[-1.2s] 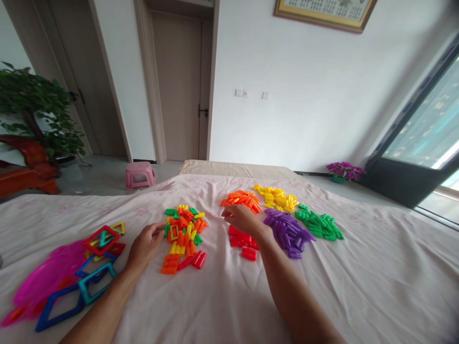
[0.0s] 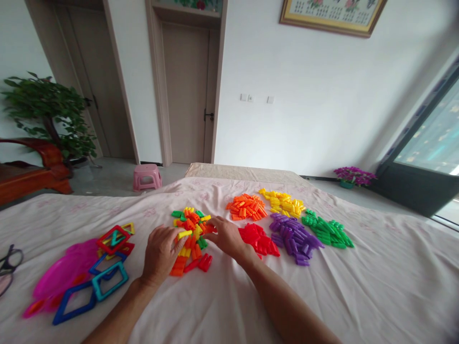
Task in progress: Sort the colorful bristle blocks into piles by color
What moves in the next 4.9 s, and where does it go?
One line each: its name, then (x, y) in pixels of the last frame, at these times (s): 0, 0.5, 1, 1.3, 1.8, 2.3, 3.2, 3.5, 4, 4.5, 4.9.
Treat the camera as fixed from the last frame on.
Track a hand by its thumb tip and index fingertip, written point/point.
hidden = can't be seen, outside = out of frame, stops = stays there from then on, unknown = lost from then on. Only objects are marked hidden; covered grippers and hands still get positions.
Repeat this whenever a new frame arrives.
single yellow bristle block: (184, 234) (169, 230) stops
orange bristle block: (209, 227) (249, 204) hidden hidden hidden hidden hidden hidden hidden hidden hidden
orange bristle block: hidden hidden hidden (193, 239) (225, 213) hidden hidden hidden hidden hidden hidden
orange bristle block: (196, 251) (196, 251) (196, 251) (196, 251) (196, 251) (196, 251) (219, 219) (243, 204) hidden hidden hidden
orange bristle block: hidden (206, 226) (206, 226) (206, 226) (206, 226) (206, 226) (206, 226) (206, 226) (205, 228) (221, 221) hidden
left hand: (183, 237)/(185, 232) (168, 233)/(170, 227) (169, 233)/(172, 228) stops
right hand: (203, 235)/(207, 227) (246, 208)/(245, 197) (197, 242)/(191, 231) (193, 246)/(187, 236) (226, 216)/(227, 207) (214, 225)/(211, 221) (224, 221)/(219, 218) (241, 207)/(238, 197) (206, 236)/(201, 226) (222, 223)/(220, 218) (225, 218)/(219, 215)

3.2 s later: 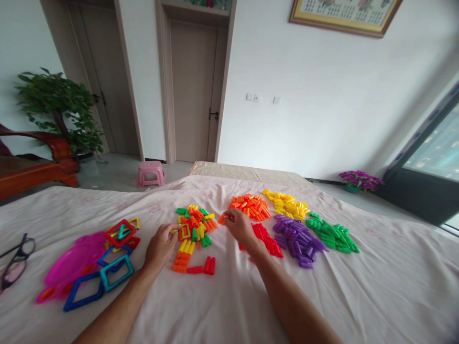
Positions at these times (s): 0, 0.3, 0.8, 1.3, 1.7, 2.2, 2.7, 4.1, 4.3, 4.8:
single yellow bristle block: (174, 231) (174, 231) (175, 231) (175, 231) (175, 230) (175, 231) (175, 230) (173, 261) stops
orange bristle block: (224, 218) (248, 204) hidden hidden hidden hidden hidden hidden hidden hidden
orange bristle block: (211, 225) (211, 225) (209, 226) (225, 220) hidden hidden hidden hidden hidden hidden
bunch of orange bristle blocks: (181, 263) (181, 263) (181, 263) (181, 263) (181, 263) (181, 263) (183, 273) hidden hidden hidden
right hand: (228, 220)/(224, 217) (246, 207)/(244, 197) (210, 234)/(206, 225) (226, 223)/(224, 217) (230, 217)/(223, 214) (195, 258)/(184, 258) (183, 284)/(183, 270) (215, 229)/(207, 226) (215, 233)/(207, 231) (210, 236)/(203, 232)

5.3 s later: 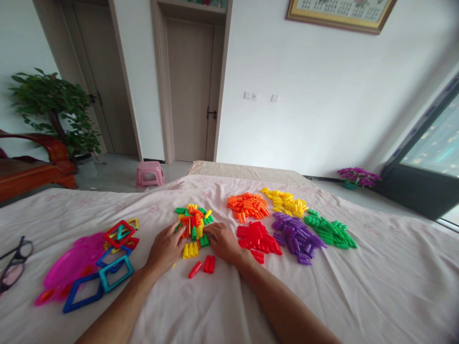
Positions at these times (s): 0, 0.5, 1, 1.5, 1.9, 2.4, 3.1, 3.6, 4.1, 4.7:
left hand: (182, 237)/(187, 227) (180, 238)/(184, 230) (180, 239)/(180, 233) (177, 238)/(178, 229) stops

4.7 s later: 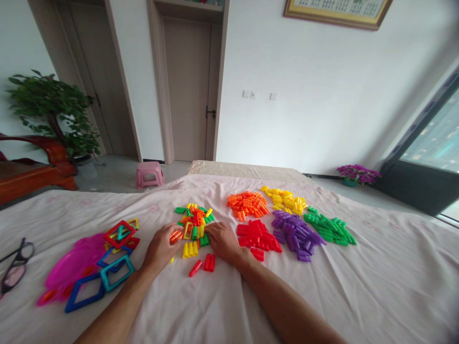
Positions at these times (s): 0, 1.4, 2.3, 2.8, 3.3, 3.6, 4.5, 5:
left hand: (177, 238)/(181, 229) (178, 231)/(182, 230) (180, 232)/(184, 232) (181, 234)/(186, 234) (181, 234)/(186, 231) (181, 234)/(185, 229) (184, 236)/(189, 226) (184, 236)/(190, 227)

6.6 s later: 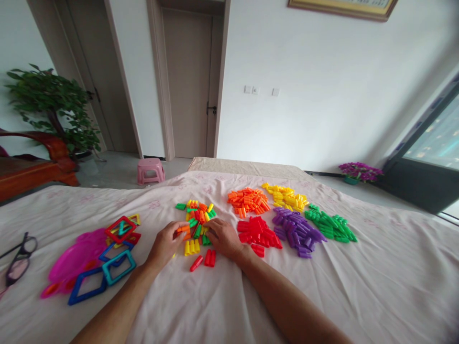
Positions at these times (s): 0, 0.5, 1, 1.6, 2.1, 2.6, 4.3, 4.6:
yellow bristle block: hidden hidden (207, 227) (206, 229) (255, 192) hidden hidden hidden
single yellow bristle block: (210, 207) (210, 207) (210, 207) (210, 207) (210, 207) (210, 207) (280, 195) hidden
right hand: (207, 233)/(202, 227) (207, 233)/(202, 227) (210, 231)/(207, 220) (210, 232)/(204, 226) (258, 195)/(257, 192) (269, 199)/(266, 193) (277, 196)/(285, 187) (279, 196)/(279, 187)

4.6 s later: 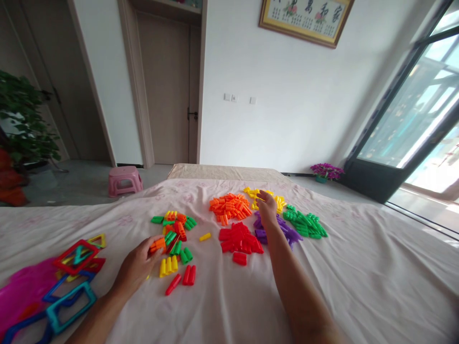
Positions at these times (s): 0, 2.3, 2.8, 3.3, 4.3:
right hand: (258, 199)/(258, 191) (252, 201)/(253, 198) (274, 201)/(273, 201) (272, 199)/(272, 195) (243, 208)/(242, 208)

